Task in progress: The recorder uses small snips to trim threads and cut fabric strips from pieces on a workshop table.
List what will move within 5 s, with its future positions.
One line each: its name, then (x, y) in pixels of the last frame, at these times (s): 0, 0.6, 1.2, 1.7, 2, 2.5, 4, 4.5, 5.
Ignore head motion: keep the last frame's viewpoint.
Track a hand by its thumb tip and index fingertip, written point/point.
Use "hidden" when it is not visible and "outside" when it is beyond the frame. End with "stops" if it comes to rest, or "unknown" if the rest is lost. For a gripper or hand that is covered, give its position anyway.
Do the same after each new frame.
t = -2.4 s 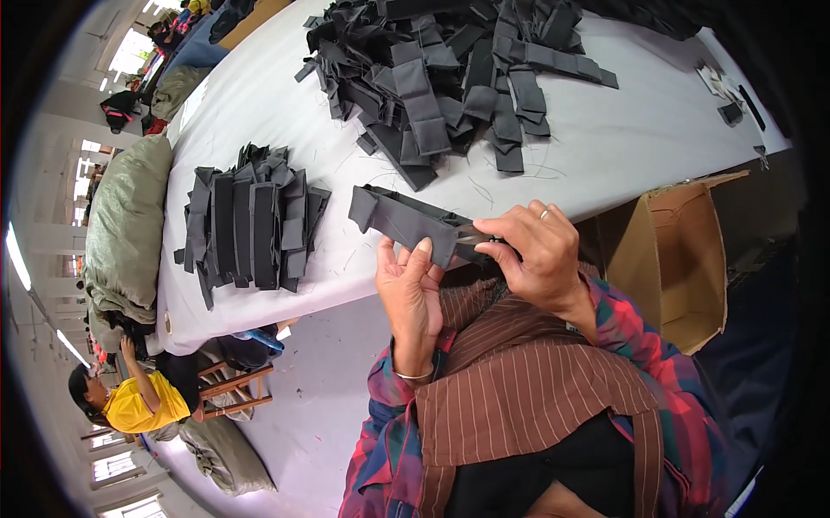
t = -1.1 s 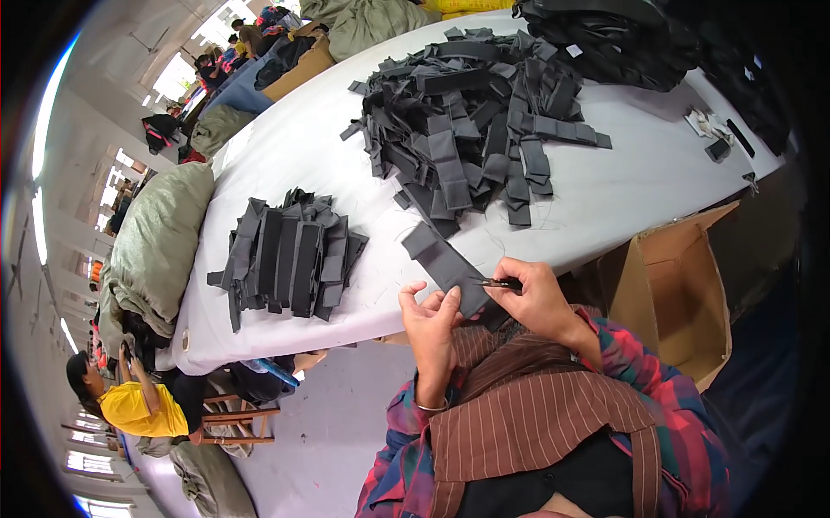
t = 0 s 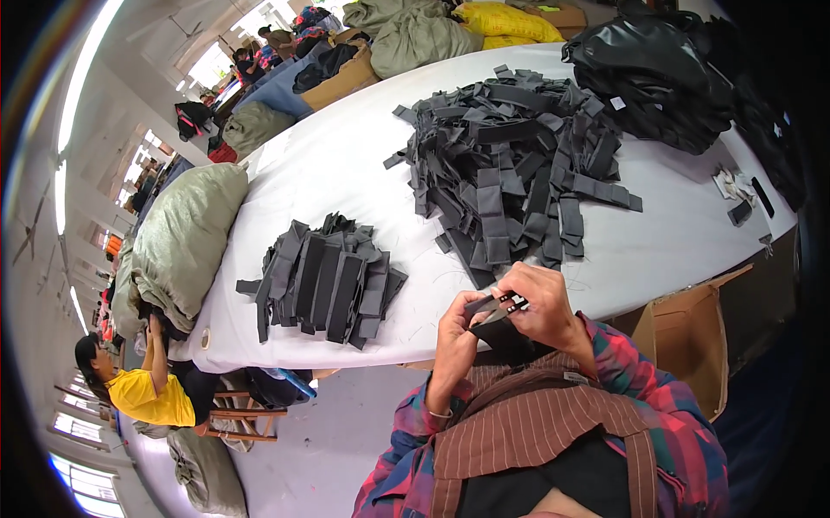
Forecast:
small black thread snips: (503, 307) (529, 270) (514, 286) (507, 288) (512, 282) (531, 298) (522, 313) (507, 360) (509, 312)
dark grey sewn fabric strap: (495, 326) (493, 329) (483, 334) (484, 335) (483, 333) (487, 330) (490, 315) (480, 312) (478, 314)
left hand: (489, 311)/(488, 303) (481, 292)/(485, 283) (474, 299)/(483, 290) (475, 299)/(485, 291) (476, 299)/(486, 291) (474, 299)/(478, 291) (488, 334)/(471, 317) (481, 330)/(477, 324) (485, 337)/(474, 327)
right hand: (499, 300)/(504, 291) (525, 282)/(526, 260) (514, 294)/(514, 280) (514, 293)/(513, 280) (513, 289)/(514, 278) (510, 307)/(517, 307) (505, 325)/(505, 321) (506, 353)/(499, 346) (509, 320)/(508, 307)

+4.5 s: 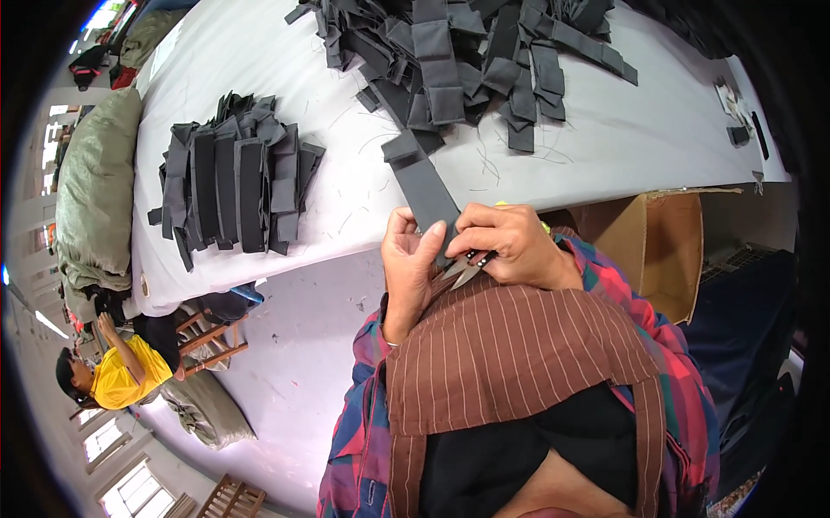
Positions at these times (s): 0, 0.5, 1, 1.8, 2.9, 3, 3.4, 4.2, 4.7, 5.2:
small black thread snips: (469, 264) (469, 200) (457, 208) (487, 163) (499, 174) (492, 165) (454, 165) (448, 188) (473, 162) (457, 191)
dark grey sewn fabric strap: (428, 198) (426, 202) (427, 198) (402, 208) (406, 205) (408, 203) (429, 221) (425, 224) (416, 214) (419, 186)
left hand: (431, 222)/(426, 213) (438, 233)/(421, 220) (445, 233)/(431, 220) (392, 242)/(392, 217) (392, 252)/(399, 214) (390, 252)/(400, 217) (394, 250)/(423, 228) (376, 246)/(424, 253) (379, 242)/(417, 224) (436, 232)/(416, 184)
right hand: (467, 253)/(458, 247) (470, 210)/(468, 193) (457, 219)/(455, 201) (474, 169)/(472, 158) (473, 198)/(483, 201) (471, 183)/(472, 175) (442, 179)/(433, 157) (449, 199)/(439, 182) (461, 175)/(456, 162) (437, 212)/(432, 175)

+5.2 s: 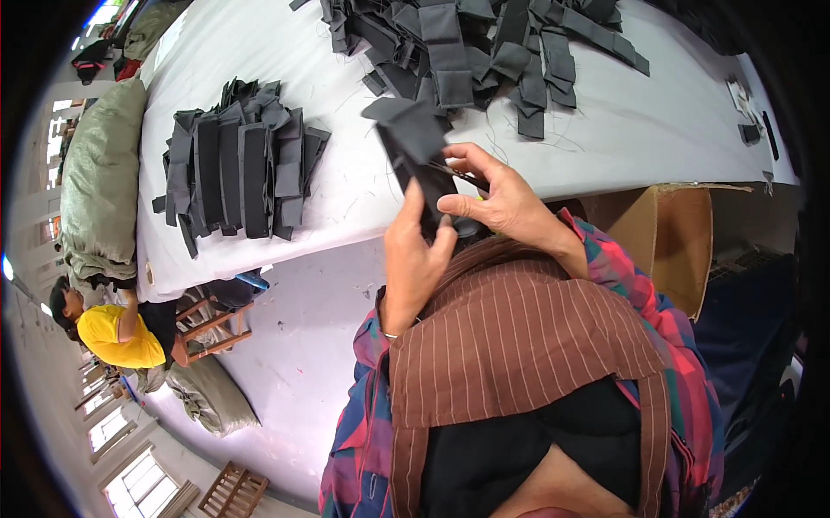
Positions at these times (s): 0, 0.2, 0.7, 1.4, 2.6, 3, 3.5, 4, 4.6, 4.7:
small black thread snips: (464, 176) (479, 172) (476, 178) (489, 177) (469, 189) (470, 190) (476, 182) (475, 175) (468, 188) (467, 187)
dark grey sewn fabric strap: (425, 171) (448, 170) (443, 200) (424, 176) stops
left hand: (443, 218)/(423, 169) (456, 222)/(445, 180) (441, 199)/(425, 164) (435, 172)/(417, 162) (433, 180)/(421, 163) (435, 184)/(423, 166) (431, 178)/(419, 162) stops
right hand: (444, 197)/(439, 160) (458, 175)/(453, 166) (457, 191)/(446, 193) (478, 185)/(478, 166) (472, 193)/(473, 185) (473, 196)/(471, 184) (478, 189)/(478, 178) (482, 181)/(478, 171) (474, 191)/(473, 181) (475, 190)/(473, 180)

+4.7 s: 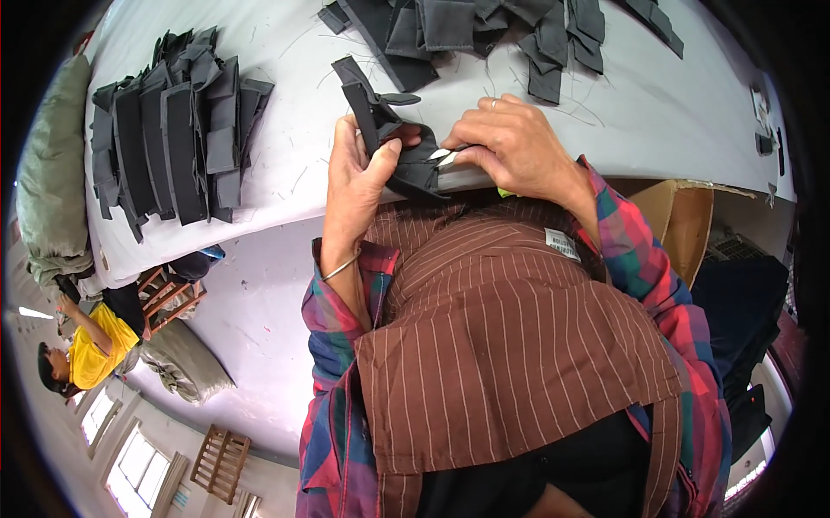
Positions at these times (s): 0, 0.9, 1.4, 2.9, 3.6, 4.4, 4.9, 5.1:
right hand: (461, 158)/(460, 146) (461, 160)/(465, 148) (464, 151)/(466, 143) (454, 165)/(416, 162) (457, 167)/(415, 157) (445, 154)/(430, 139) (447, 164)/(434, 153) (443, 165)/(432, 155)

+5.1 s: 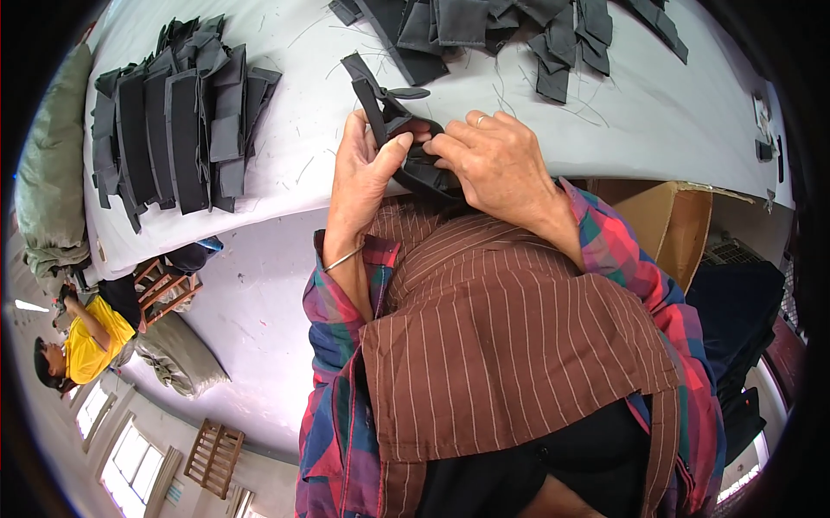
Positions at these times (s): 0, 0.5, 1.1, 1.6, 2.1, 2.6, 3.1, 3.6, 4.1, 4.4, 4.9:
small black thread snips: hidden hidden hidden (491, 137) (458, 144) (428, 111) (470, 105) (534, 73) (545, 13) outside (449, 20)
dark grey sewn fabric strap: (401, 136) (402, 136) (401, 136) (347, 162) (360, 175) (341, 153) (123, 151) (108, 144) stops
dark grey sewn fabric strap: (462, 13) (462, 13) (462, 13) (462, 13) (462, 13) (462, 13) (462, 13) outside (377, 18) (387, 39) (338, 101)
left hand: (410, 134)/(396, 111) (412, 134)/(398, 111) (410, 135)/(396, 112) (346, 157)/(349, 132) (346, 137)/(353, 133) (324, 130)/(346, 133) (140, 112)/(118, 121) (487, 13)/outside (402, 47)/(370, 19) (406, 70)/(376, 42) (309, 110)/(376, 73)
right hand: (450, 159)/(439, 149) (451, 157)/(440, 150) (441, 160)/(437, 152) (483, 145)/(477, 131) (439, 174)/(431, 124) (416, 138)/(402, 88) (463, 116)/(451, 96) (527, 85)/(522, 62) (543, 31)/outside outside (461, 30)/(452, 5)

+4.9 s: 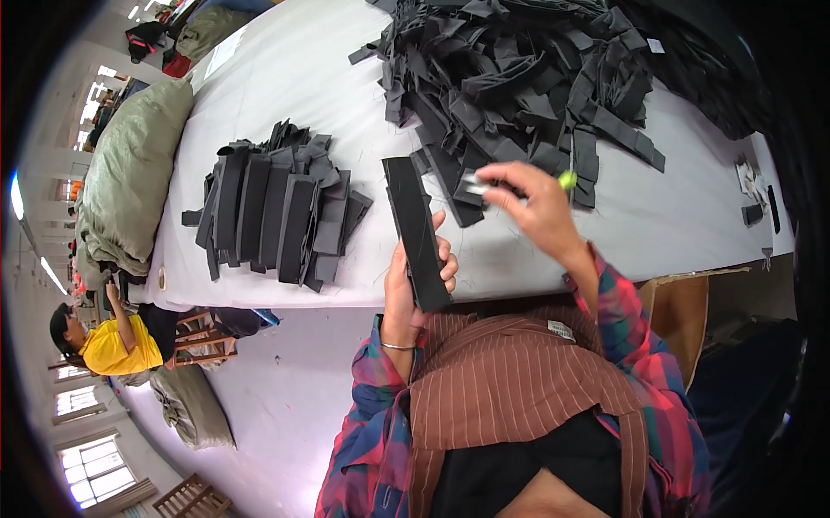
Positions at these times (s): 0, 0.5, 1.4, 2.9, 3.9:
small black thread snips: (485, 186) (462, 237) (474, 219) (482, 277) (488, 273)
dark grey sewn fabric strap: (416, 233) (430, 253) (465, 261) (435, 267) (436, 265)
left hand: (398, 235)/(439, 216) (392, 248)/(449, 252) (439, 262)/(473, 268) (400, 258)/(455, 269) (405, 258)/(453, 259)
right hand: (491, 194)/(487, 176) (464, 242)/(460, 226) (474, 224)/(478, 213) (482, 284)/(479, 269) (479, 290)/(480, 264)

